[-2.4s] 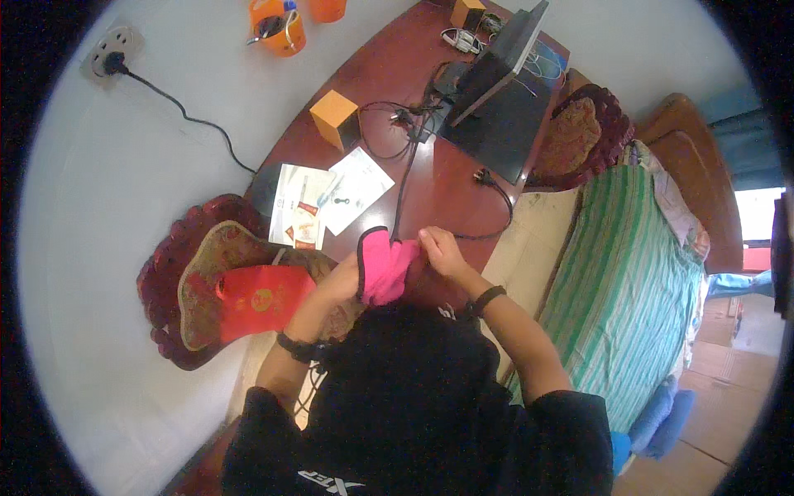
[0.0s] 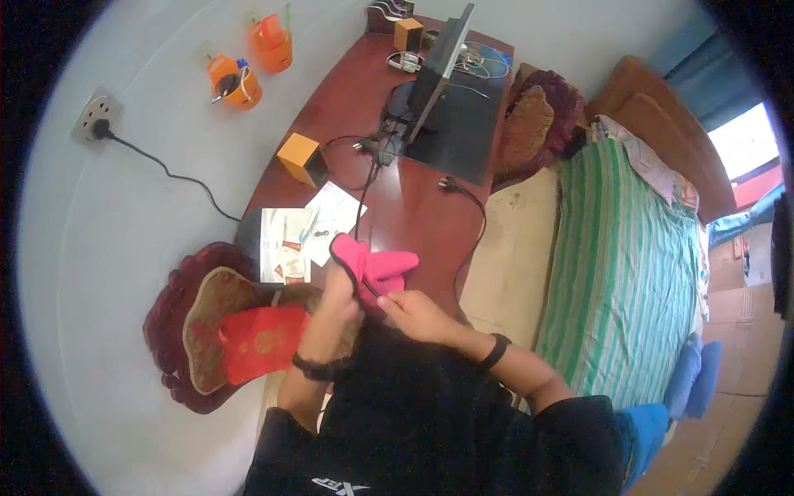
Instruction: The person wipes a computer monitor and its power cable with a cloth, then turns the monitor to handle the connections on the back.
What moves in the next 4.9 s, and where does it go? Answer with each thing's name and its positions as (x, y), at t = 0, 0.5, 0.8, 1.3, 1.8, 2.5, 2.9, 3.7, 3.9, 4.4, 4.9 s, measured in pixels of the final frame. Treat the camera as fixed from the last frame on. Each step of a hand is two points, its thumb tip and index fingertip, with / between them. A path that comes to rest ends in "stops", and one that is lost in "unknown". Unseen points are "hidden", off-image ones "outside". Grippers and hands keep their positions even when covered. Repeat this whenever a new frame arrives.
pink and navy cleaning cloth: (371, 267) (360, 273) (372, 271) (368, 279) (371, 290) (386, 261) (355, 242) (371, 222) (371, 220) (384, 188) (392, 166)
black power cable: (378, 295) (386, 295) (398, 298) (396, 299) (420, 287) (391, 292) (376, 292) (381, 276) (365, 256) (373, 264) (378, 272)
left hand: (362, 242)/(373, 244) (343, 248)/(355, 244) (360, 249)/(374, 245) (356, 256)/(376, 255) (359, 260)/(383, 260) (365, 246)/(382, 239) (348, 209)/(355, 207) (367, 196)/(369, 196) (374, 199)/(375, 200) (393, 157)/(393, 157) (383, 132)/(382, 135)
right hand: (379, 299)/(391, 311) (385, 279)/(389, 280) (397, 261)/(388, 258) (404, 259)/(403, 277) (430, 274)/(428, 270) (395, 282)/(406, 290) (385, 299)/(402, 309) (387, 280)/(383, 278) (364, 250)/(367, 262) (377, 264)/(387, 279) (381, 269)/(389, 286)

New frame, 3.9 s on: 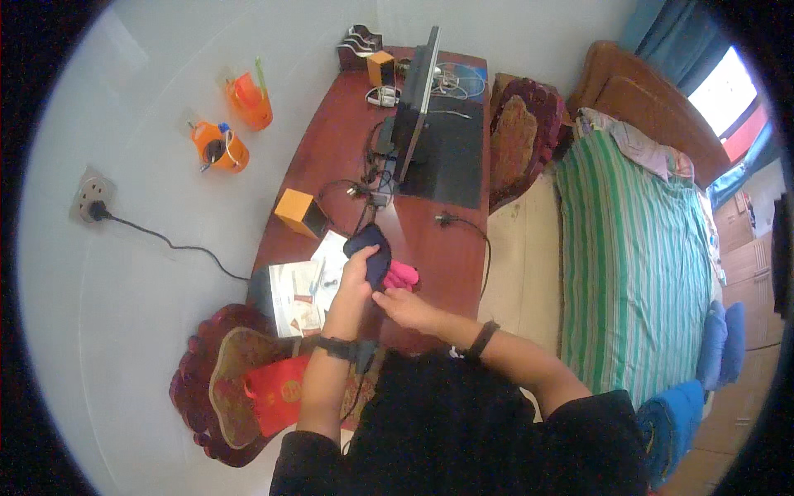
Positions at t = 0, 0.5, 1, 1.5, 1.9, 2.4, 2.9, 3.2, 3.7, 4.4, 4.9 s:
pink and navy cleaning cloth: (378, 260) (387, 225) (390, 198) (378, 215) (389, 226) (379, 291) (387, 308) (378, 301) (379, 297) (376, 295) (382, 270)
black power cable: (378, 295) (389, 299) (395, 300) (377, 315) (386, 315) (388, 320) (439, 350) (422, 340) (366, 258) (362, 259) (375, 201)
left hand: (378, 241)/(379, 241) (389, 195)/(389, 194) (376, 170)/(375, 173) (367, 201)/(366, 201) (376, 225)/(375, 220) (366, 276)/(372, 275) (386, 305)/(388, 303) (375, 299)/(365, 305) (384, 287)/(370, 297) (376, 294)/(368, 303) (387, 134)/(386, 128)
right hand: (376, 293)/(381, 304) (390, 306)/(402, 318) (395, 310)/(405, 325) (389, 316)/(402, 326) (391, 320)/(404, 328) (396, 317)/(404, 321) (483, 256)/(489, 230) (461, 235)/(476, 212) (453, 225)/(480, 208) (448, 232)/(479, 215) (437, 237)/(470, 220)

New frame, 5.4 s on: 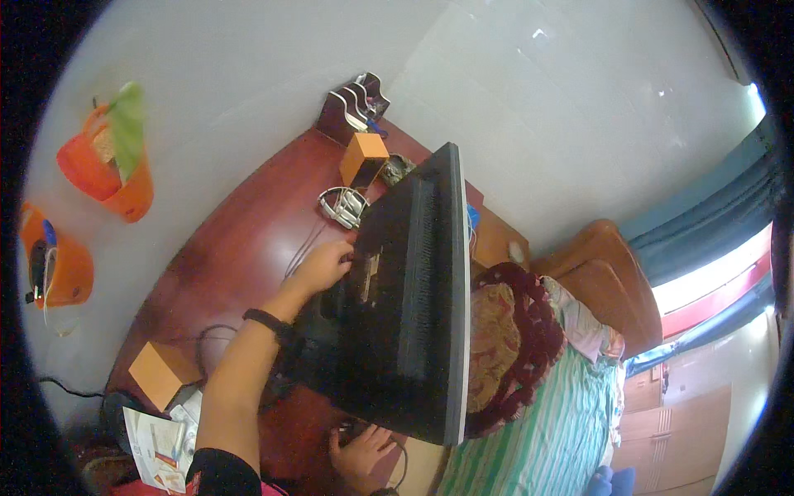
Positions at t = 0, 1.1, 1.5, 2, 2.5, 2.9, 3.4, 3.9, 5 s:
black power cable: (279, 384) (279, 384) (264, 403) (266, 393) (264, 404) (276, 399) (267, 401) (231, 398) (250, 370)
left hand: (345, 262)/(349, 251) (346, 263)/(346, 255) (348, 261)/(346, 256) (352, 259)/(346, 256) (328, 268)/(331, 264) (342, 268)/(347, 255) (336, 258)/(328, 251) (278, 407)/(261, 388) (261, 412)/(251, 405)

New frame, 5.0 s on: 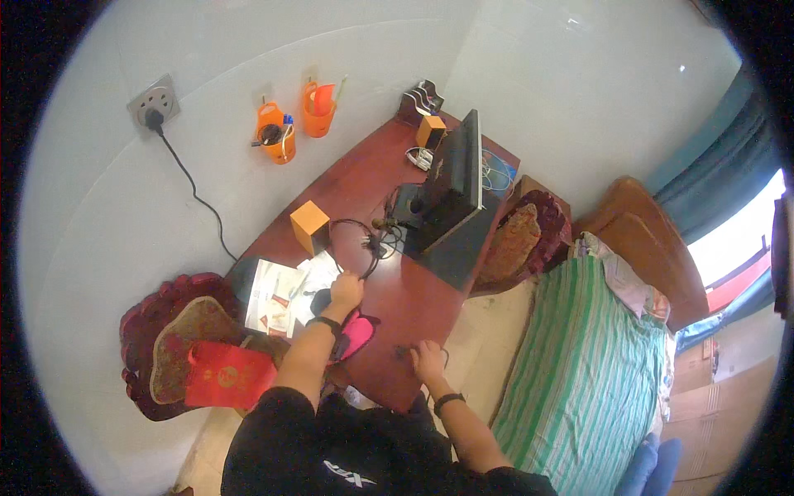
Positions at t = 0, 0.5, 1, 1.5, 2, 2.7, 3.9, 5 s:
black power cable: (354, 273) (394, 302) (365, 316) stops
black computer monitor: (453, 180) (453, 180) (453, 180) (453, 180) (470, 178) (486, 204) (519, 240) (493, 230)
left hand: (365, 279)/(357, 276) (403, 363)/(394, 336) (400, 370)/(380, 333) (401, 248)/(389, 251) (459, 196)/(449, 169) (511, 222)/(502, 193) (415, 309)/(394, 300) (397, 239)/(395, 238)
right hand: (413, 347)/(419, 340) (354, 290)/(355, 281) (474, 367)/(473, 366) (504, 259)/(495, 257) (499, 152)/(485, 162) (513, 178)/(506, 179) (545, 195)/(540, 207) (531, 191)/(525, 200)

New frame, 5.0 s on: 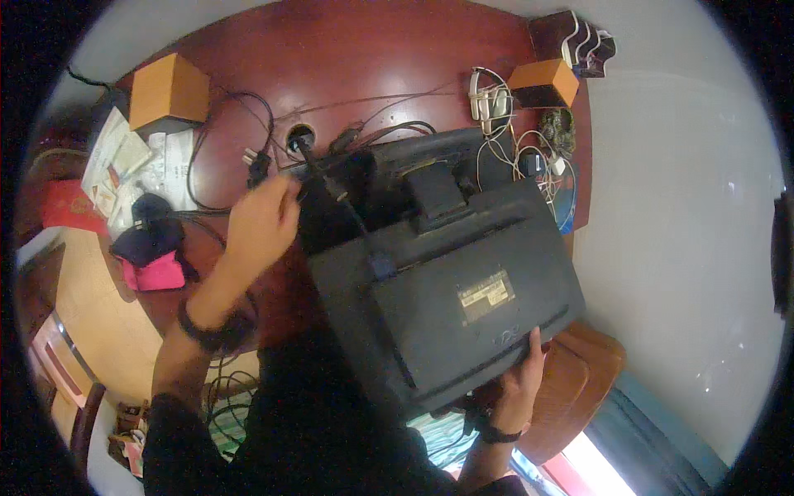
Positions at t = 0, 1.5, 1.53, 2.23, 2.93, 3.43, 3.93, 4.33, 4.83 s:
black power cable: (217, 227) (183, 278) (180, 283) (247, 361) (262, 269) (274, 254) (253, 214) (235, 209) (209, 230)
black computer monitor: (447, 298) (469, 266) (467, 262) (469, 236) stops
left hand: (293, 194)/(294, 188) (230, 356)/(249, 354) (237, 360)/(254, 357) (327, 419)/(328, 408) (286, 369)/(295, 353) (212, 286)/(210, 262) (227, 179)/(227, 155) (226, 202)/(228, 170) (205, 269)/(199, 273)
right hand: (541, 323)/(524, 313) (582, 232)/(561, 252) (584, 222)/(564, 244) (383, 462)/(383, 444) (285, 381)/(291, 350) (279, 349)/(285, 335) (281, 340)/(285, 323) (247, 304)/(251, 284) (222, 305)/(220, 277)

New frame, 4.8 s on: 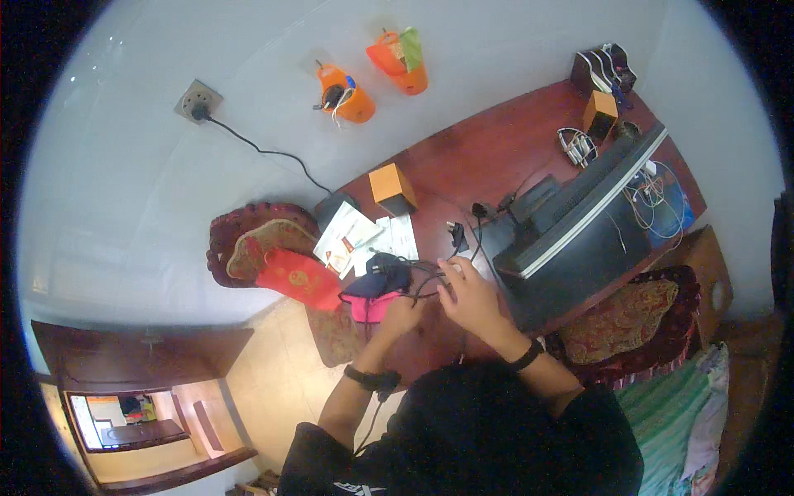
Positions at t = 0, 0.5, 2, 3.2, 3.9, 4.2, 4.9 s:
pink and navy cleaning cloth: (377, 288) (377, 288) (377, 288) (365, 290) (384, 337) (382, 378) (357, 349)
black power cable: (422, 288) (410, 331) (400, 386) (397, 365) (354, 359) (355, 377) (391, 377)
left hand: (423, 297)/(416, 306) (392, 359)/(387, 376) (349, 378)/(349, 371) (356, 379)/(357, 369) (316, 349)/(314, 330) (324, 354)/(324, 335) (384, 368)/(379, 344)
right hand: (443, 282)/(444, 263) (427, 352)/(427, 343) (473, 224)/(494, 217) (352, 243)/(362, 240) (408, 293)/(377, 282) (397, 363)/(391, 356) (356, 318)/(356, 291)

